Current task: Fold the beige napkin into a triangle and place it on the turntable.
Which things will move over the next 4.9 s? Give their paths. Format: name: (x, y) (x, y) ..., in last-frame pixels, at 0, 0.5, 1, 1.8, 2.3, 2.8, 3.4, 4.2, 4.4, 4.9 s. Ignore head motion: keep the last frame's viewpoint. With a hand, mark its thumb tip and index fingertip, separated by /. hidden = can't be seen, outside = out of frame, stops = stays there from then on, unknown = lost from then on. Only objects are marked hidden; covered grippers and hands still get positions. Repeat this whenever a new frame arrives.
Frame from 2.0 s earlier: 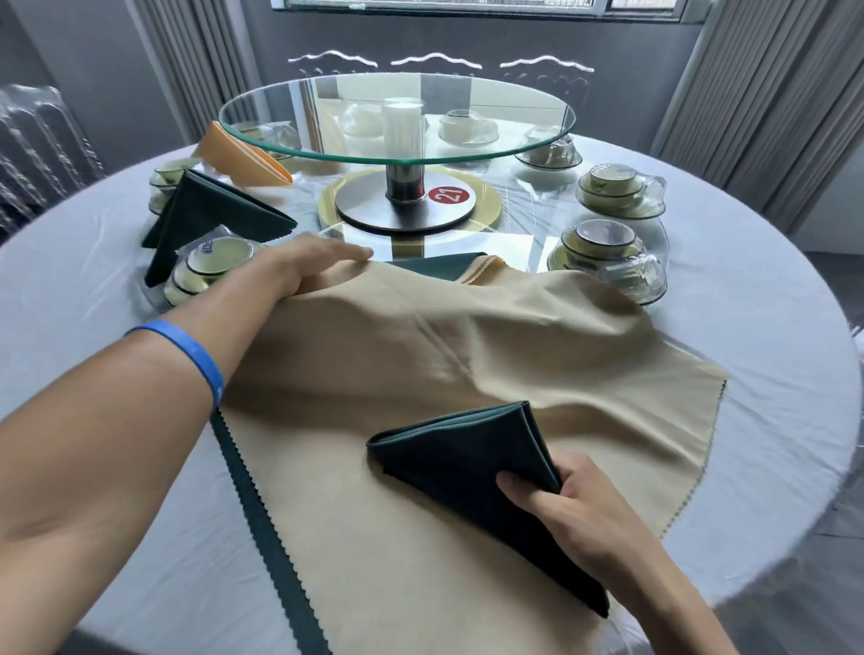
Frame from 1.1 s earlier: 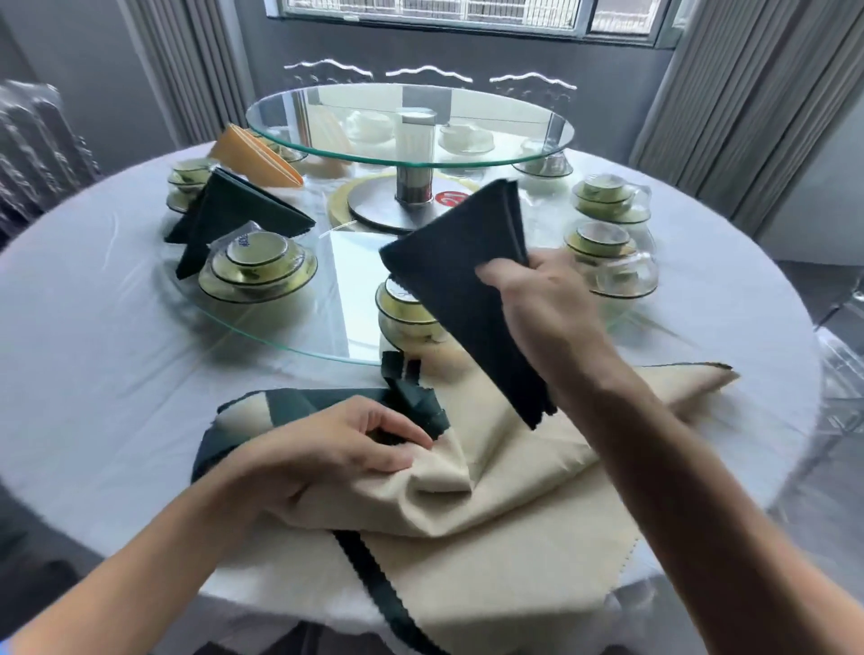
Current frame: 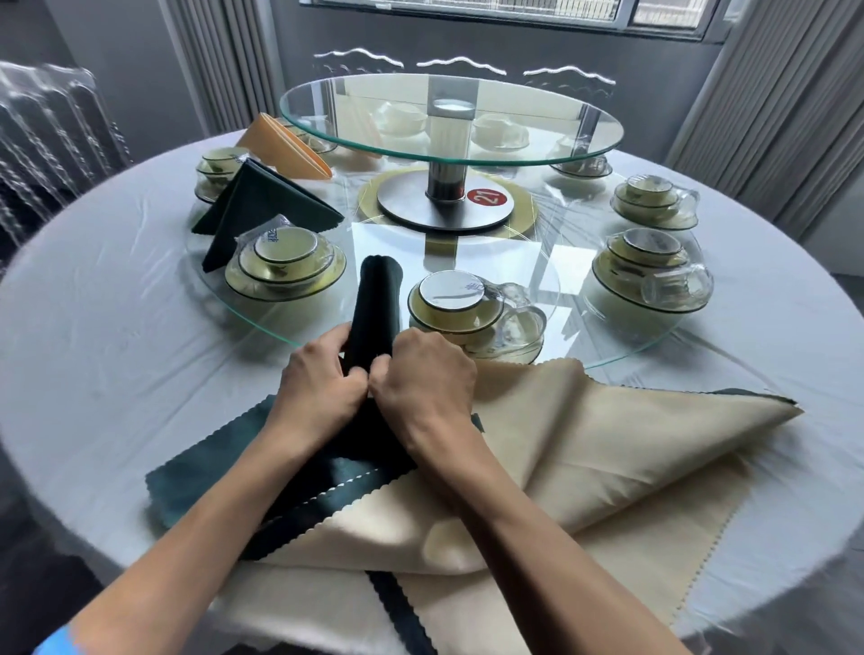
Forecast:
dark green folded napkin: (375, 313) (377, 280) (374, 278) (253, 203) stops
beige napkin: (540, 473) (540, 473) (540, 473) (550, 486) (532, 510) (518, 518) (535, 525) (566, 550) (554, 543) (536, 418)
stack of green and beige napkins: (317, 473) (317, 473) (317, 473) (277, 456) (306, 524) (299, 510) (312, 544) (330, 477) (324, 459) (519, 153)
left hand: (365, 364)/(371, 350) (338, 331)/(336, 328) (334, 331)/(332, 300) (472, 382)/(484, 360) (473, 354)/(475, 336) (377, 354)/(388, 332) (403, 398)/(388, 363) (421, 586)/(427, 540) (392, 543)/(418, 552) (381, 257)/(416, 242)
right hand: (389, 348)/(399, 358) (399, 342)/(393, 341) (390, 337)/(403, 348) (593, 356)/(610, 366) (549, 380)/(539, 373) (548, 411)/(560, 389) (582, 413)/(587, 409) (645, 448)/(642, 443) (641, 444)/(631, 437) (685, 243)/(666, 224)

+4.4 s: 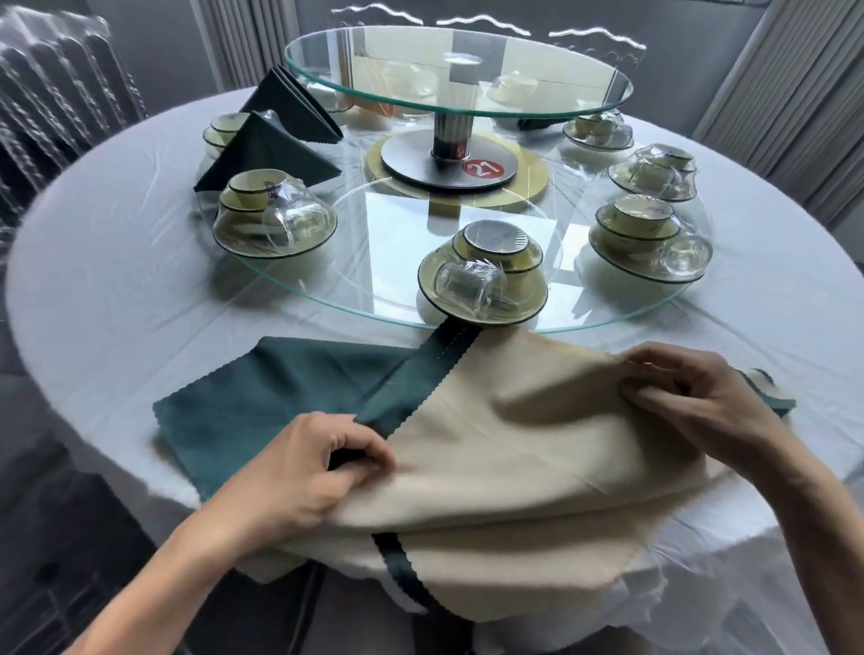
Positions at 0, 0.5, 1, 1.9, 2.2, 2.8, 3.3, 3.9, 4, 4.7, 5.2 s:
beige napkin: (520, 466) (501, 340) (497, 367) (461, 374) (461, 369) (452, 396) (452, 405) (455, 415) (465, 374) (488, 410) (478, 389)
stack of green and beige napkins: (317, 392) (502, 70) (457, 160) (463, 574) stops
left hand: (376, 470)/(398, 476) (374, 196)/(411, 186) (436, 286)/(438, 260) (281, 295)/(253, 273) (268, 294)/(282, 301) (370, 500)/(373, 480) (373, 577)/(398, 545) (391, 475)/(397, 475) (385, 399)/(388, 412) (410, 349)/(402, 369) (413, 483)/(417, 456)
right hand: (621, 396)/(610, 387) (680, 197)/(660, 174) (542, 255)/(540, 253) (463, 305)/(459, 281) (482, 391)/(470, 357) (493, 476)/(475, 405) (510, 500)/(492, 421) (532, 532)/(503, 444) (548, 559)/(528, 451) (617, 382)/(632, 447) (599, 491)/(574, 462)

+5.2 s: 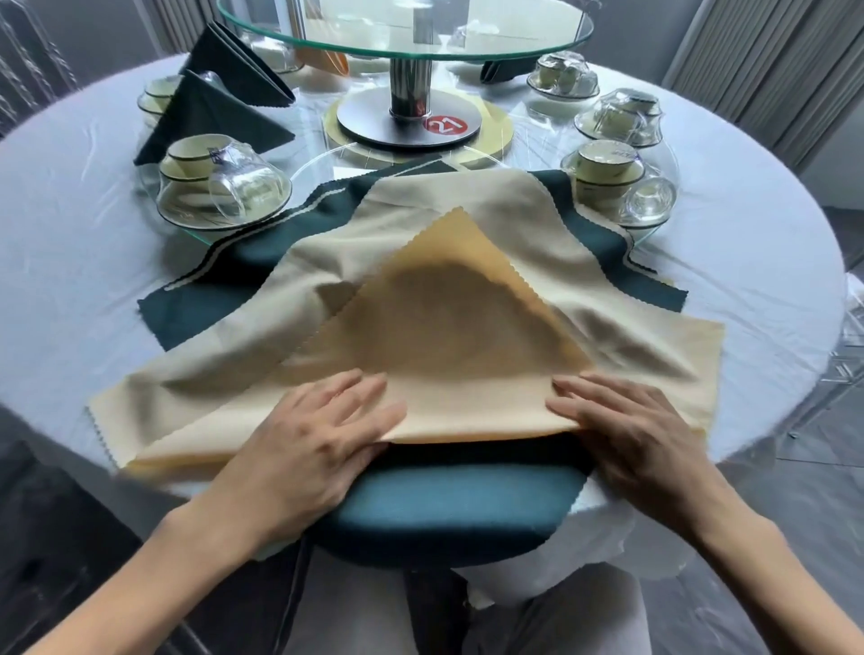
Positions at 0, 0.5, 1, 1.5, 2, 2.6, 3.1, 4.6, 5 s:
beige napkin: (445, 344) (447, 380) (449, 370) (442, 341) (435, 326) (443, 317) (441, 313) (442, 327) (446, 324)
left hand: (385, 442)/(390, 418) (401, 501)/(409, 428) (396, 368)/(393, 308) (374, 227)/(374, 199) (385, 226)/(383, 235) (380, 195)/(380, 213) (382, 190)/(383, 209) (488, 464)/(484, 414) (475, 464)/(467, 410)
right hand: (570, 434)/(546, 409) (598, 468)/(558, 406) (524, 351)/(524, 316) (495, 210)/(486, 193) (503, 204)/(518, 188) (544, 232)/(556, 260) (551, 232)/(555, 246) (714, 409)/(742, 369) (497, 434)/(509, 392)

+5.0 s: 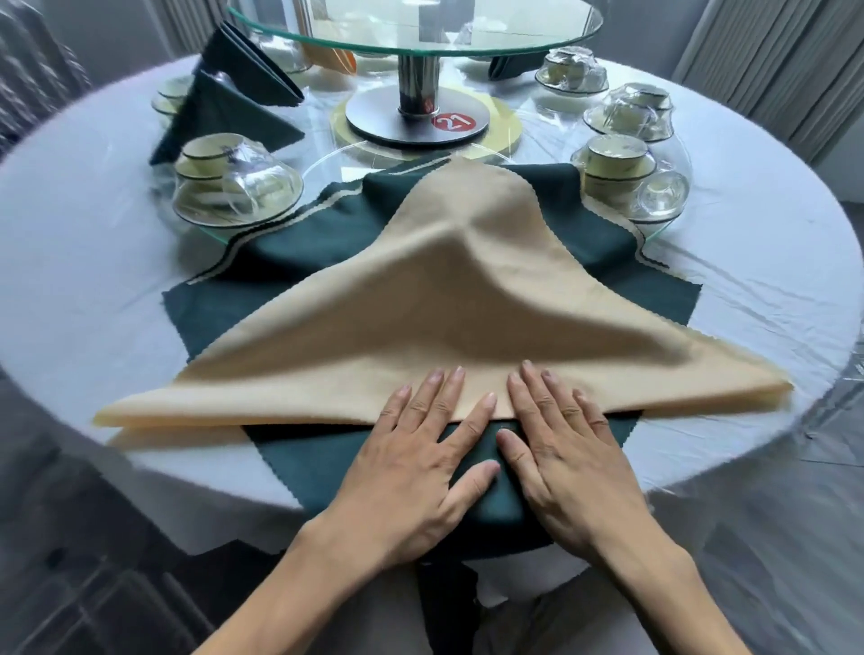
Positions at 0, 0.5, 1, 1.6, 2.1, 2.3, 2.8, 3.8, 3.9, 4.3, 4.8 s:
beige napkin: (452, 317) (448, 315) (443, 312) (461, 382) (460, 384) (459, 385) (460, 380) (450, 382) (450, 382) (444, 378) (438, 379)
left hand: (483, 456)/(474, 403) (165, 442)/(177, 399) (77, 330)/(109, 318) (343, 259)/(348, 261) (313, 275)/(319, 275) (328, 269)/(331, 274) (341, 267)/(342, 261) (331, 255)/(329, 255) (324, 252)/(319, 246) (257, 429)/(239, 396) (247, 420)/(239, 404)
right hand: (504, 426)/(515, 385) (500, 424)/(513, 383) (419, 437)/(427, 390) (442, 505)/(454, 431) (436, 477)/(450, 450) (435, 482)/(450, 461) (442, 471)/(450, 453) (420, 474)/(416, 432) (417, 475)/(419, 429) (415, 479)/(426, 426) (413, 482)/(423, 424)

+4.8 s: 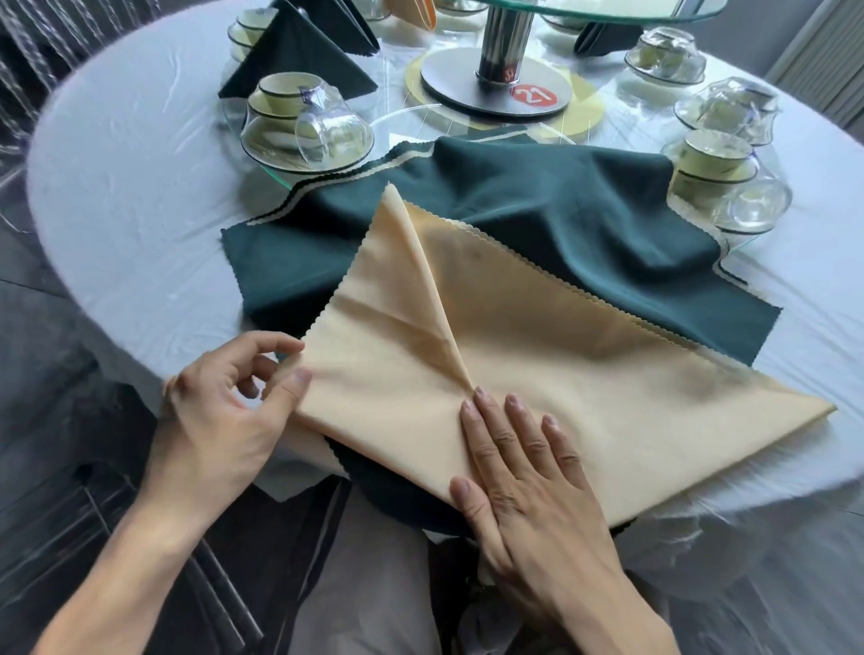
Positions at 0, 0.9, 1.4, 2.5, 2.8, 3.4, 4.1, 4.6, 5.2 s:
beige napkin: (506, 365) (495, 369) (498, 367) (465, 357) (432, 365) (426, 361) (408, 366) (412, 366) (427, 390)
left hand: (308, 373)/(304, 356) (457, 455)/(426, 391) (546, 511)/(465, 403) (484, 514)/(490, 396) (356, 476)/(444, 388) (424, 514)/(480, 474) (388, 538)/(453, 460) (374, 535)/(450, 466) unknown
right hand: (466, 466)/(477, 408) (535, 539)/(530, 440) (605, 510)/(573, 446) (481, 214)/(459, 192) (464, 237)/(437, 194) (460, 211)/(426, 173) (460, 258)/(447, 217) (548, 388)/(536, 331) (519, 464)/(490, 481)

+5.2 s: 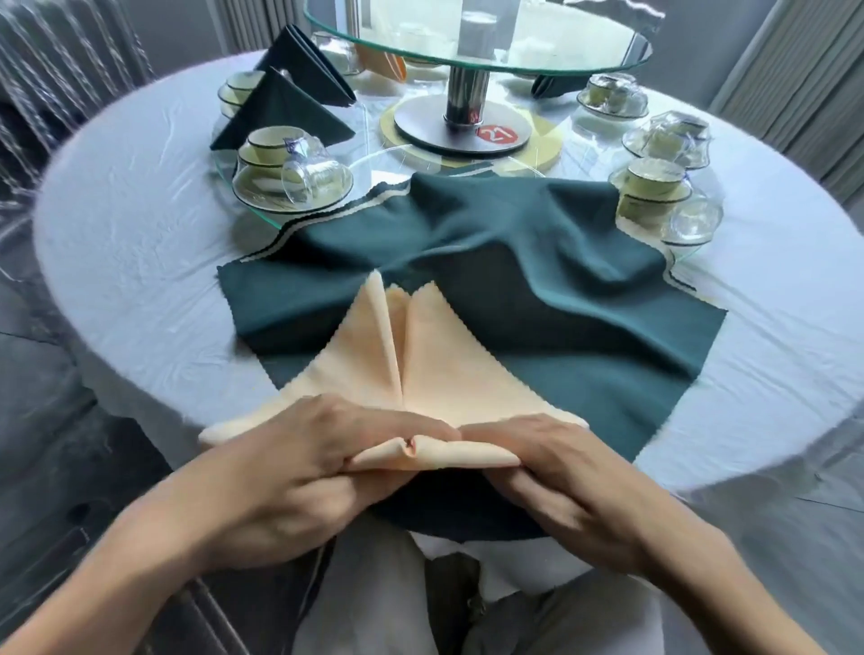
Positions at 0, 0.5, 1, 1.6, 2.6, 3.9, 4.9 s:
beige napkin: (405, 392) (528, 483) (528, 453) (523, 453) (515, 393) (529, 445) (532, 411)
right hand: (488, 450)/(464, 468) (602, 408)/(585, 406) (588, 383)/(581, 392) (585, 418)/(588, 365) (577, 305)/(580, 304) (619, 454)/(596, 443) (558, 355)/(556, 349)

